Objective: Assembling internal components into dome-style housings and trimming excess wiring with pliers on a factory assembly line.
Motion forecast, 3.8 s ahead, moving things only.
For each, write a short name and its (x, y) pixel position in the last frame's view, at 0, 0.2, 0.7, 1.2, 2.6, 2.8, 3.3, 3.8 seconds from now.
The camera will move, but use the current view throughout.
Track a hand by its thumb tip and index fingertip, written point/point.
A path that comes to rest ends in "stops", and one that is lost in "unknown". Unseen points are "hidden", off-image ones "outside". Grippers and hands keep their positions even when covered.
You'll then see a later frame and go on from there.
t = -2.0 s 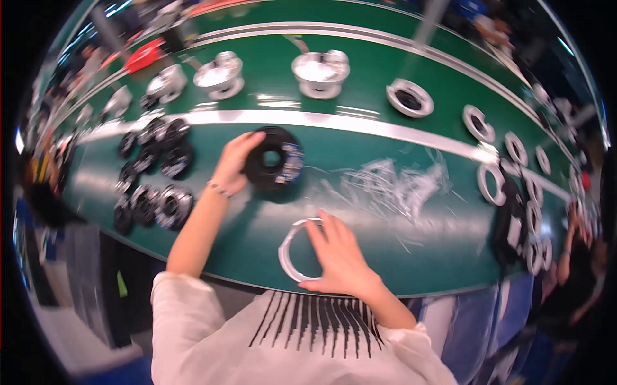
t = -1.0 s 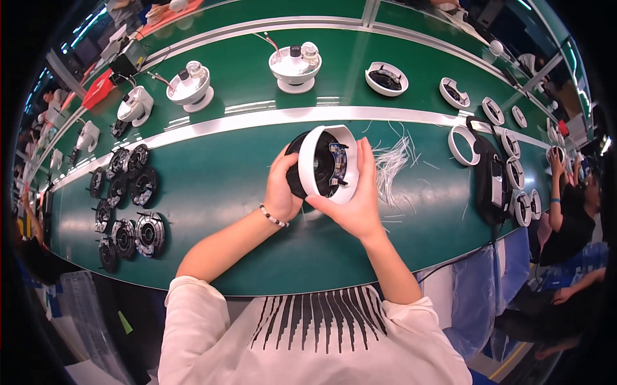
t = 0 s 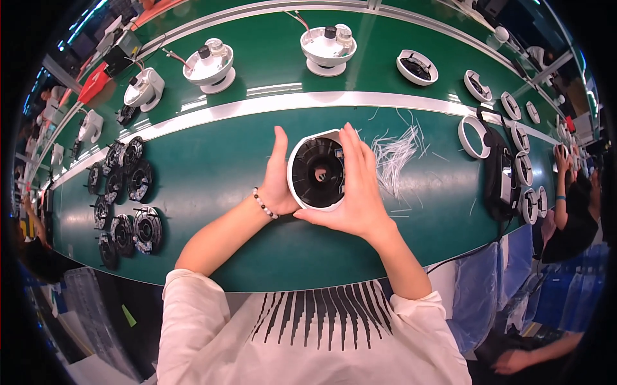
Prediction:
black disc with circuit board: (320, 173) (313, 172) (366, 135) (286, 71) (309, 64) stops
white housing ring: (322, 171) (314, 170) (367, 134) (286, 71) (310, 64) stops
white housing ring: (473, 137) (473, 137) (473, 137) (463, 132) (385, 26) (249, 69) (144, 97) (188, 104)
left hand: (278, 126)/(339, 138) (278, 128)/(334, 137) (315, 112)/(342, 107) (285, 59)/(283, 63) (434, 284)/(459, 252) (227, 60)/(246, 55) (166, 66)/(179, 70) (208, 77)/(220, 80)
right hand: (305, 211)/(346, 130) (305, 211)/(343, 126) (318, 171)/(377, 111) (460, 145)/(467, 133) (429, 92)/(422, 79) (315, 128)/(307, 113) outside outside

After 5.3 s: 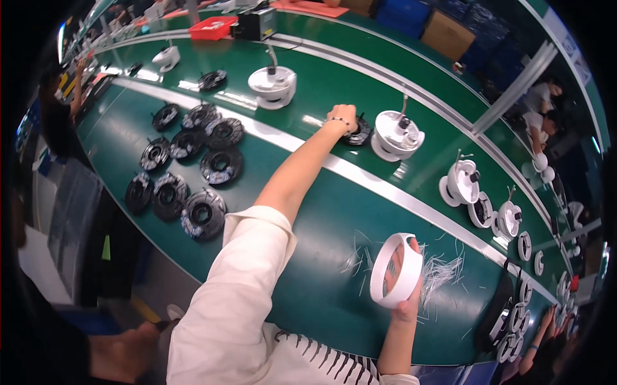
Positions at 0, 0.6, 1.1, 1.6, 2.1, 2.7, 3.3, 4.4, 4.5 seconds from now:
white housing ring: (396, 269) (378, 267) (360, 281) (335, 272) (342, 259) (337, 260) (370, 229) (452, 185) (450, 187)
black disc with circuit board: (355, 131) (351, 243) (343, 273) (329, 268) (337, 257) (334, 259) (364, 228) (455, 184) (454, 185)
left hand: (355, 127)/(350, 112) (337, 236)/(335, 210) (314, 213)/(350, 238) (323, 223)/(353, 230) (306, 217)/(341, 228) (301, 227)/(341, 237) (344, 195)/(360, 203) (398, 155)/(406, 147) (400, 157)/(407, 149)
right hand: (401, 305)/(413, 241) (361, 270)/(404, 243) (311, 293)/(386, 246) (312, 282)/(389, 247) (318, 293)/(375, 230) (308, 289)/(354, 225) (331, 264)/(390, 238) unknown

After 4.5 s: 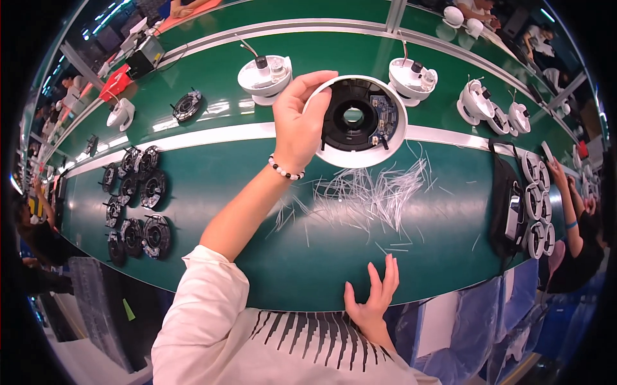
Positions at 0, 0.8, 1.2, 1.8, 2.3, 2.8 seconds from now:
white housing ring: (355, 121) (440, 152) (408, 152) (389, 92) stops
black disc with circuit board: (355, 116) (441, 147) (407, 152) (389, 91) stops
black disc with circuit board: (187, 106) (187, 106) (187, 106) (187, 106) (187, 106) (192, 145)
left hand: (325, 90)/(332, 75) (431, 219)/(451, 229) (391, 92)/(400, 105) (367, 76)/(356, 85) (291, 91)/(284, 80) (206, 159)/(198, 148)
right hand: (352, 283)/(371, 264) (537, 153)/(489, 86) (447, 155)/(429, 136) (422, 177)/(436, 156) (418, 175)/(430, 152) (432, 184)/(444, 159)

